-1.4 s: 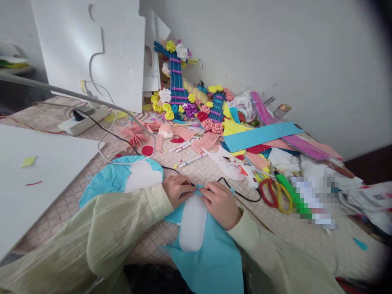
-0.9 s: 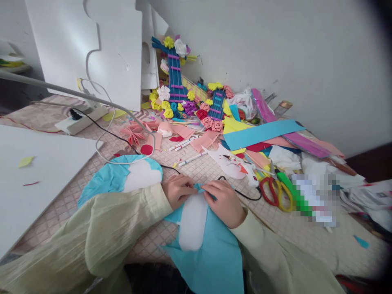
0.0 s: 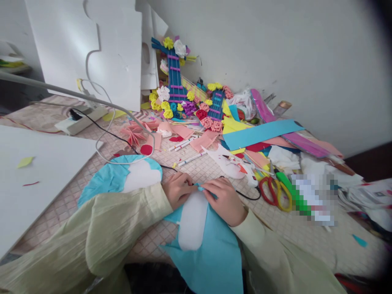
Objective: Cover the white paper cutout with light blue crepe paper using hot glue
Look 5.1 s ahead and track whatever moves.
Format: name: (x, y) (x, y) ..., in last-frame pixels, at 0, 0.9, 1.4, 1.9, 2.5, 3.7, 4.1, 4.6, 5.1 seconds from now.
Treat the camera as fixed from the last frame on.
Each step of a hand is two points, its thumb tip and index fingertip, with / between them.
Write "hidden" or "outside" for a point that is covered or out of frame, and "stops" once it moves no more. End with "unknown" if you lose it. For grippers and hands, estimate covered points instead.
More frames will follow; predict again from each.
right hand: (204, 189)/(199, 188) (205, 188)/(199, 187) (204, 189)/(200, 188) (203, 191)/(199, 192) (200, 195)/(197, 196) (227, 191)/(222, 191) (238, 193)/(236, 189) (203, 192)/(200, 194) (205, 191)/(202, 195)

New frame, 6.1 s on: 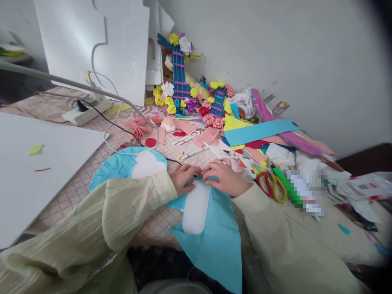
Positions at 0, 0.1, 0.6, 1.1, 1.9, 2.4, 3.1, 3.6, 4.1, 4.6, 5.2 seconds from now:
left hand: (192, 185)/(201, 175) (192, 186)/(201, 175) (192, 186)/(202, 174) (193, 186)/(201, 174) (193, 186)/(202, 173) (193, 185)/(202, 173) (193, 185)/(205, 181) (196, 187)/(205, 190) (197, 188)/(206, 191) (194, 184)/(203, 179) (195, 185)/(203, 185)
right hand: (206, 182)/(204, 183) (207, 183)/(205, 185) (204, 185)/(202, 181) (207, 183)/(204, 187) (204, 183)/(204, 179) (206, 185)/(206, 190) (207, 187)/(205, 191) (235, 189)/(231, 183) (216, 192)/(209, 184) (210, 195)/(201, 188) (212, 192)/(204, 182)

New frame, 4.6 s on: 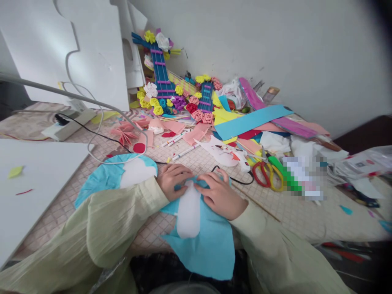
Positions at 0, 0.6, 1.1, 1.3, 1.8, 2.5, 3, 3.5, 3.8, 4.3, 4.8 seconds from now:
left hand: (187, 186)/(195, 179) (187, 186)/(196, 185) (187, 186)/(198, 185) (187, 187)/(198, 187) (187, 188)/(197, 188) (187, 188)/(199, 188) (187, 189)/(191, 192) (188, 189)/(187, 193) (189, 189)/(190, 193) (190, 190)/(193, 192) (188, 188)/(199, 186)
right hand: (204, 194)/(194, 188) (206, 191)/(196, 182) (231, 188)/(230, 177) (238, 199)/(237, 192) (217, 183)/(220, 189) (214, 180)/(214, 192) (201, 195)/(195, 182) (198, 200)/(195, 187) (212, 181)/(205, 176) (204, 187)/(197, 180) (201, 189)/(199, 185)

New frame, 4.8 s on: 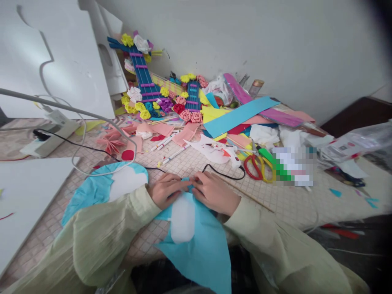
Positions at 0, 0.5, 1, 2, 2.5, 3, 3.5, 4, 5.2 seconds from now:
left hand: (180, 191)/(190, 188) (181, 194)/(189, 198) (182, 195)/(189, 198) (183, 196)/(189, 199) (182, 201)/(191, 200) (182, 203)/(187, 205) (181, 203)/(186, 206) (179, 199)/(187, 201) (176, 201)/(188, 195)
right hand: (193, 190)/(191, 186) (195, 190)/(190, 185) (194, 193)/(186, 185) (196, 188)/(189, 184) (214, 193)/(205, 187) (204, 197)/(201, 185) (191, 194)/(184, 190) stops

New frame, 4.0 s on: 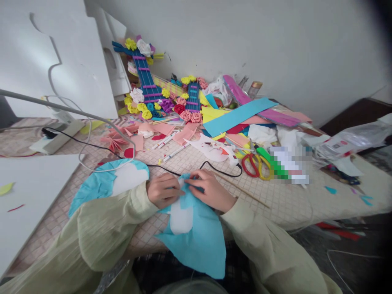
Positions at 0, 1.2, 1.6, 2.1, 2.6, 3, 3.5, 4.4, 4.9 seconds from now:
left hand: (179, 193)/(186, 195) (176, 195)/(187, 190) (180, 196)/(187, 198) (182, 199)/(189, 200) (180, 198)/(189, 190) (180, 193)/(188, 185) (182, 193)/(190, 185) (181, 196)/(189, 190) (181, 197)/(188, 192)
right hand: (190, 188)/(183, 183) (190, 190)/(184, 184) (202, 186)/(193, 177) (189, 188)/(183, 177) (190, 192)/(183, 181) (191, 196)/(185, 185) (195, 193)/(188, 186) (194, 194)/(188, 188) (195, 191)/(189, 183)

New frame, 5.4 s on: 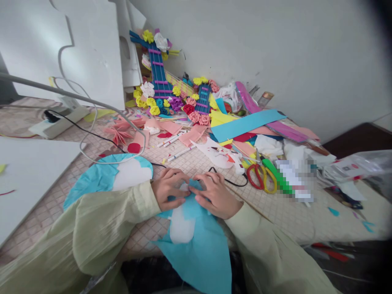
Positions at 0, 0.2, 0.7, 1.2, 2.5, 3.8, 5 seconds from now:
light blue crepe paper sheet: (203, 239) (204, 239) (204, 241) (204, 240) (214, 262) (206, 231) (206, 230)
white oblong paper cutout: (182, 220) (183, 221) (182, 220) (182, 220) (184, 212) stops
white hot glue gun: (232, 158) (232, 158) (235, 158) (248, 146) (191, 141) (156, 176) (158, 181)
left hand: (185, 201)/(191, 198) (185, 201)/(191, 198) (185, 200)/(193, 198) (192, 196)/(191, 192) (208, 159)/(209, 152) (155, 184)/(160, 169) (157, 188)/(159, 185)
right hand: (196, 196)/(190, 188) (196, 197)/(189, 187) (236, 160)/(238, 161) (251, 154)/(250, 152) (218, 193)/(219, 163) (199, 193)/(190, 190) (196, 186)/(192, 189)

